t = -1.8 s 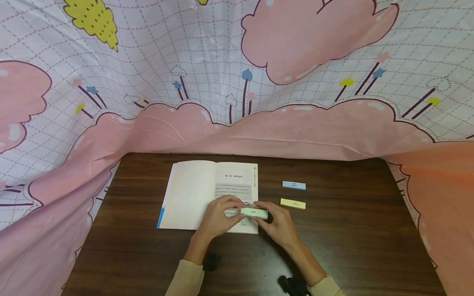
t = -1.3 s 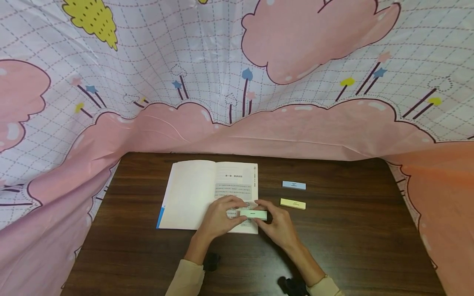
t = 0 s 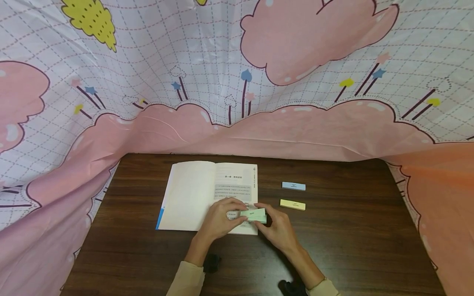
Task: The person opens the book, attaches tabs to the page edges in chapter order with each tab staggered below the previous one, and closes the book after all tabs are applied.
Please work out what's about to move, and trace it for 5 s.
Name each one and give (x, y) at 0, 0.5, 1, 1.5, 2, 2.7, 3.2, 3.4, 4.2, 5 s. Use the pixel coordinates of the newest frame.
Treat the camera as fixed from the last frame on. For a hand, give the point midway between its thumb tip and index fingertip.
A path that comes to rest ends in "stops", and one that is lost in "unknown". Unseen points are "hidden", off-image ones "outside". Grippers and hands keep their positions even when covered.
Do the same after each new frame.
green sticky tab pad: (256, 219) (267, 219) (275, 222) (280, 225) stops
single green sticky tab: (253, 213) (250, 208) (247, 205) (247, 203) (249, 204) (257, 212) (259, 212) (260, 210) (260, 201) (259, 191)
left hand: (251, 213) (248, 208) (246, 206) (245, 205) (247, 205) (254, 211) (257, 210) (257, 209) (257, 201) (255, 189)
right hand: (257, 213) (270, 216) (277, 223) (282, 225) (282, 226) (272, 212) (269, 213) (269, 210) (263, 201) (263, 192)

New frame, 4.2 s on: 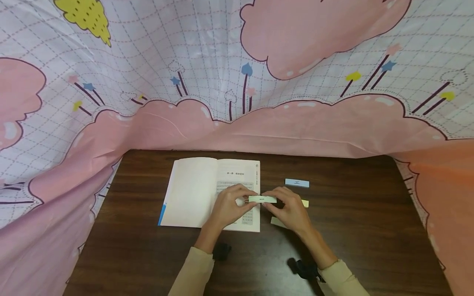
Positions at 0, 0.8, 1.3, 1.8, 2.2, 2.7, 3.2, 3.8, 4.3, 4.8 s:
single green sticky tab: (262, 199) (261, 189) (262, 182) (263, 177) (261, 173) (263, 173) (265, 168) stops
left hand: (259, 198) (257, 187) (257, 181) (259, 176) (257, 171) (260, 170) (258, 167) (256, 169) stops
right hand: (265, 199) (265, 189) (265, 182) (264, 177) (263, 173) (262, 172) stops

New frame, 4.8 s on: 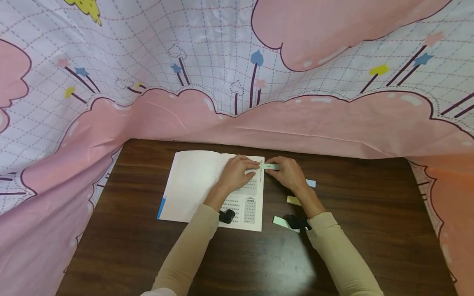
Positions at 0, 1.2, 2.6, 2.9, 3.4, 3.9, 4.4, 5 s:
left hand: (261, 169) (259, 166) (250, 169) (251, 167) (248, 165) (250, 167) (249, 171) (251, 180)
right hand: (269, 166) (267, 163) (274, 159) (276, 159) (281, 162) (284, 168) (286, 177) (280, 183)

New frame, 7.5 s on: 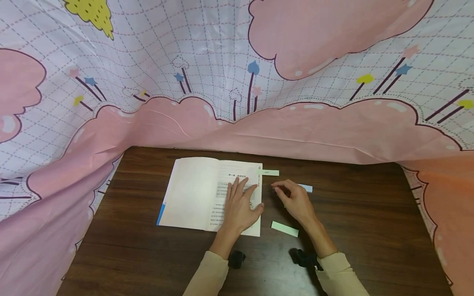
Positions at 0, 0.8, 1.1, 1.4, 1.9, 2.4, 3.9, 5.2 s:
single green sticky tab: (269, 172) (269, 172) (269, 172) (269, 172) (267, 168) hidden (179, 156) (167, 166)
left hand: (262, 194) (262, 194) (261, 194) (259, 193) (258, 192) (247, 183) (190, 186) (184, 197)
right hand: (276, 186) (265, 188) (268, 186) (269, 186) (262, 190) (250, 190) (221, 198) (210, 200)

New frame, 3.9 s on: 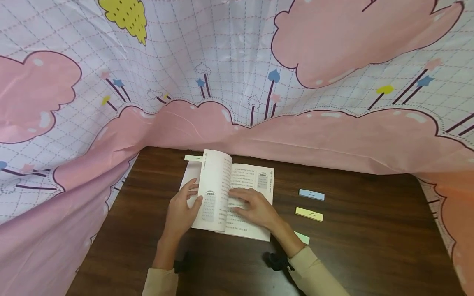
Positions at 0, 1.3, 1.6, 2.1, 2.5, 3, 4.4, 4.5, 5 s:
single green sticky tab: (194, 158) (182, 167) stops
left hand: (204, 188) (197, 198) (200, 201) (209, 204) (212, 205) stops
right hand: (234, 201) (222, 203) (223, 201) (224, 200) (224, 197) (225, 189) (226, 182) stops

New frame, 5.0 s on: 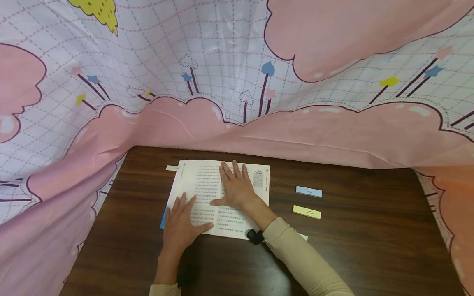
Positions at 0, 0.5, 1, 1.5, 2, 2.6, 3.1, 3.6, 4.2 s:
left hand: (208, 209) (207, 209) (208, 205) (215, 204) (220, 203) (229, 203) stops

